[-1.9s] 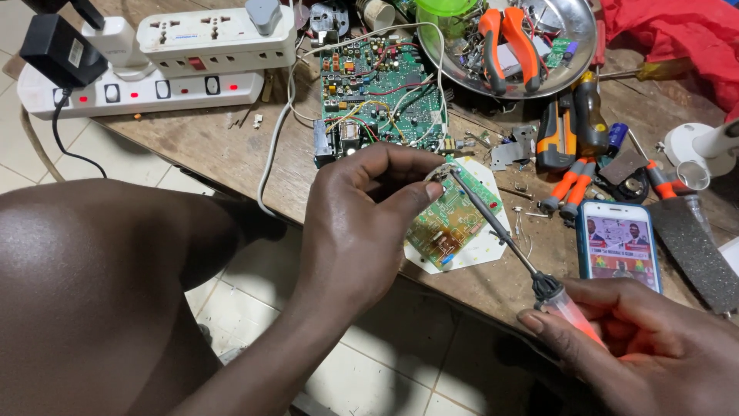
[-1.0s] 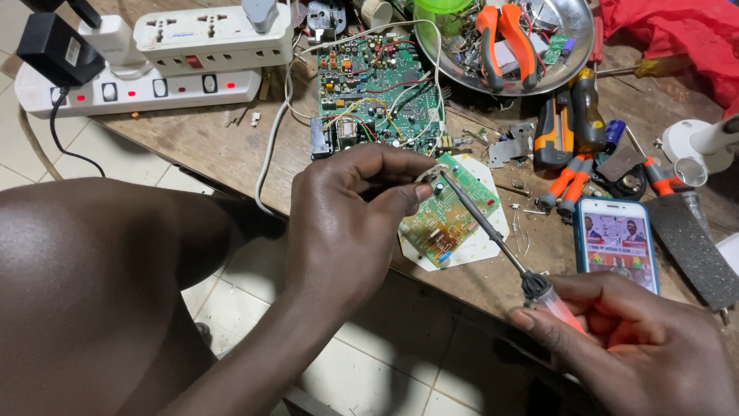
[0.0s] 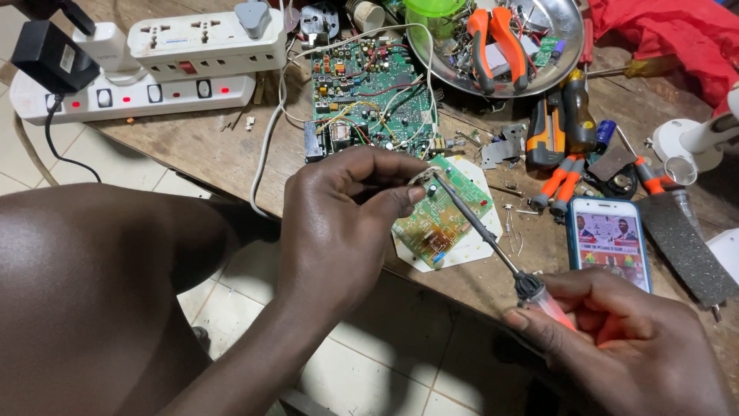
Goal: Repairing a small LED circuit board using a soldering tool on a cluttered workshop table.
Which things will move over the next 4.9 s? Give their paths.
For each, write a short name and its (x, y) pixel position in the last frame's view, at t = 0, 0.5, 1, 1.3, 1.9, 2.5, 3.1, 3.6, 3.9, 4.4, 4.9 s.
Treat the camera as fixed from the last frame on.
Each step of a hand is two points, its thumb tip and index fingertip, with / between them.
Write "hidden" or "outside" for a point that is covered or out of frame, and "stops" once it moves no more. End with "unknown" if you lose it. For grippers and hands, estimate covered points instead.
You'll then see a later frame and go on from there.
small round white LED board: (423, 177) (424, 177) (419, 168) (422, 170) (419, 166) (419, 169) (418, 177) (417, 179) (420, 182) (422, 187) (422, 193)
left hand: (416, 191)/(429, 170) (420, 190)/(432, 168) (423, 182)/(424, 159) (418, 181)/(424, 160) (415, 178)/(419, 156) (413, 180)/(420, 160) (411, 189)/(420, 173) (411, 190)/(420, 176) (413, 192)/(421, 181) (412, 196)/(423, 186) (418, 202)/(426, 189)
right hand: (516, 328)/(532, 294) (518, 322)/(532, 294) (515, 317)/(530, 290) (514, 317)/(530, 290) (513, 312)/(536, 284) (513, 312)/(532, 283) (516, 320)/(526, 293) (517, 318)/(523, 297) (518, 319)/(533, 297) (531, 312)/(542, 289) (534, 319)/(544, 296)

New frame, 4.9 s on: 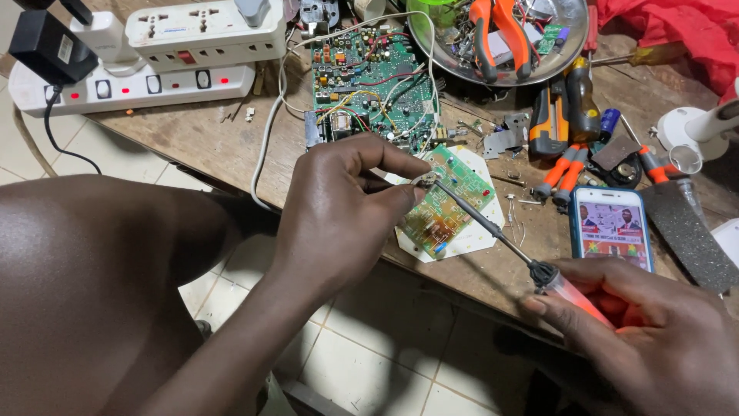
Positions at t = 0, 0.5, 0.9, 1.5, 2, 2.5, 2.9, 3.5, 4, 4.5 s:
left hand: (420, 189)/(428, 176) (424, 189)/(429, 172) (423, 187)/(430, 173) (429, 185)/(432, 159) (424, 183)/(433, 159) (427, 178)/(438, 161) (425, 179)/(438, 160) (417, 181)/(433, 169) stops
right hand: (536, 307)/(547, 283) (539, 309)/(549, 281) (537, 308)/(548, 281) (542, 308)/(547, 287) (542, 304)/(556, 275) (539, 304)/(551, 276) (538, 303)/(556, 271) (530, 308)/(539, 287) stops

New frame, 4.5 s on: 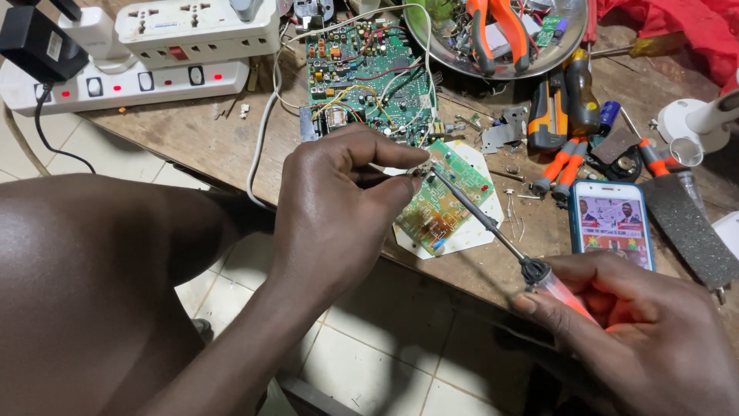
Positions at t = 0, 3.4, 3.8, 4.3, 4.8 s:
small round white LED board: (420, 169) (439, 164) (464, 186) (499, 232) (496, 260)
soldering iron with orange handle: (535, 272) (693, 407) (594, 269) (585, 226) (571, 234)
left hand: (415, 176)/(429, 162) (444, 174)/(441, 141) (463, 186)/(459, 170) (498, 243)/(490, 233) (499, 244)/(496, 229)
right hand: (522, 308)/(535, 278) (670, 248)/(643, 332) (577, 283)/(536, 274) (517, 258)/(526, 239) (514, 271)/(515, 255)

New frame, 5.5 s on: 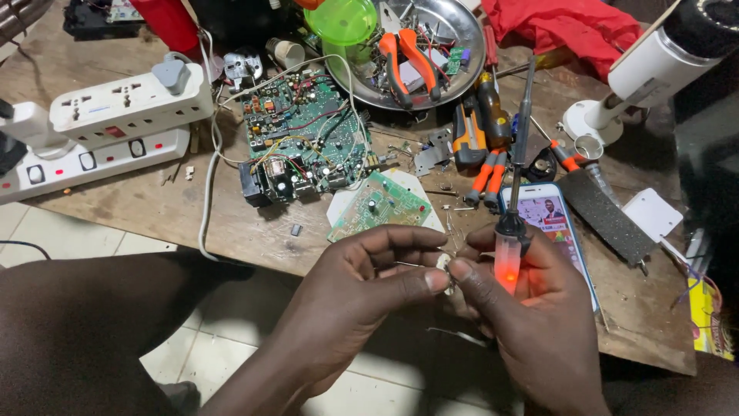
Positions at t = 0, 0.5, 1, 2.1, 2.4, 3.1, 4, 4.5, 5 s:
small round white LED board: (446, 272) (418, 240) (333, 160) (350, 173) (350, 178) (344, 178) (341, 167) (346, 172) (346, 193)
soldering iron with orange handle: (510, 228) (501, 233) (498, 280) (488, 282) (481, 282) (474, 291) (484, 287) (489, 283) (484, 295)
left hand: (443, 281)/(443, 242) (405, 240)/(416, 218) (328, 185)/(333, 136) (342, 193)/(348, 146) (347, 200)/(350, 152) (340, 197)/(344, 152) (312, 167)/(339, 132) (330, 180)/(358, 142) (320, 158)/(381, 183)
right hand: (456, 267)/(472, 250) (479, 257)/(459, 253) (486, 292)/(463, 271) (478, 296)/(476, 266) (470, 299)/(470, 271) (461, 313)/(453, 282) (482, 304)/(449, 305) (482, 301)/(452, 299) (481, 312)/(455, 310)

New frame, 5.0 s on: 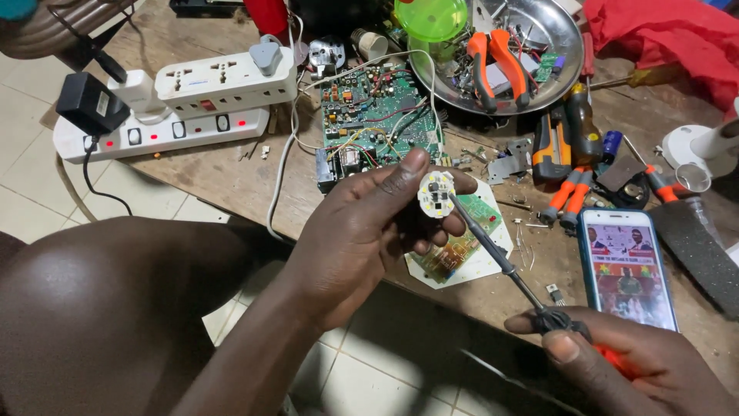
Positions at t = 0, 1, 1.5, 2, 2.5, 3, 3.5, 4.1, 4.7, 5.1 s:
small round white LED board: (436, 194) (452, 201) (446, 205) (436, 217) (433, 218) (438, 204) (455, 191) (449, 194) (444, 189) (440, 180)
soldering iron with orange handle: (552, 321) (563, 324) (561, 323) (562, 318) (556, 323) (551, 312) (555, 305) (555, 303) (549, 298) (540, 293)
left hand: (420, 156)/(472, 189) (443, 203)/(460, 184) (439, 209)/(454, 183) (435, 218)/(452, 193) (427, 199)/(448, 199) (428, 183)/(460, 184) (438, 202)/(464, 166) (448, 209)/(450, 183) (441, 207)/(443, 180) (439, 197)/(438, 168)
right hand: (548, 338)/(515, 331) (550, 341)/(530, 312) (548, 339)/(530, 305) (549, 335)/(545, 304) (542, 342)/(524, 309) (536, 334)/(527, 299) (541, 325)/(527, 304) (542, 325)/(528, 302) (538, 317)/(540, 301) (524, 311)/(532, 299)

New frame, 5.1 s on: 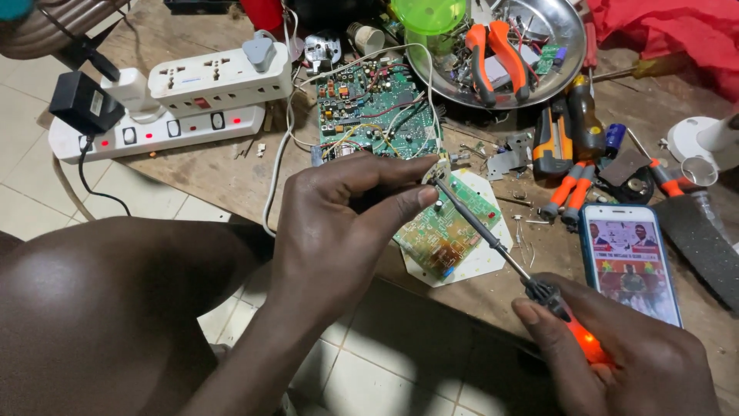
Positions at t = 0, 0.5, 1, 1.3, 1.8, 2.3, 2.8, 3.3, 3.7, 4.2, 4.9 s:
small round white LED board: (436, 174) (429, 172) (433, 168) (434, 177) (436, 177) (433, 178) (427, 181) (424, 189) (428, 192) (428, 192) (521, 279)
soldering iron with orange handle: (542, 290) (528, 291) (527, 290) (561, 289) (552, 285) (553, 284) (551, 287) (554, 291) (562, 291) (563, 291) (609, 254)
left hand: (435, 192)/(435, 162) (429, 186)/(422, 161) (425, 183)/(424, 155) (422, 185)/(425, 158) (432, 189)/(433, 162) (428, 191)/(429, 164) (423, 197)/(425, 169) (419, 200)/(425, 172) (420, 201)/(427, 174) (417, 198)/(424, 172) (506, 277)/(517, 260)
right hand: (525, 308)/(533, 296) (515, 303)/(530, 284) (514, 300)/(528, 285) (533, 299)/(533, 281) (539, 301)/(550, 279) (542, 293)/(549, 271) (545, 312)/(543, 263) (554, 318)/(543, 265) (554, 312)/(544, 274) (551, 312)/(546, 271) (538, 288)/(550, 269)

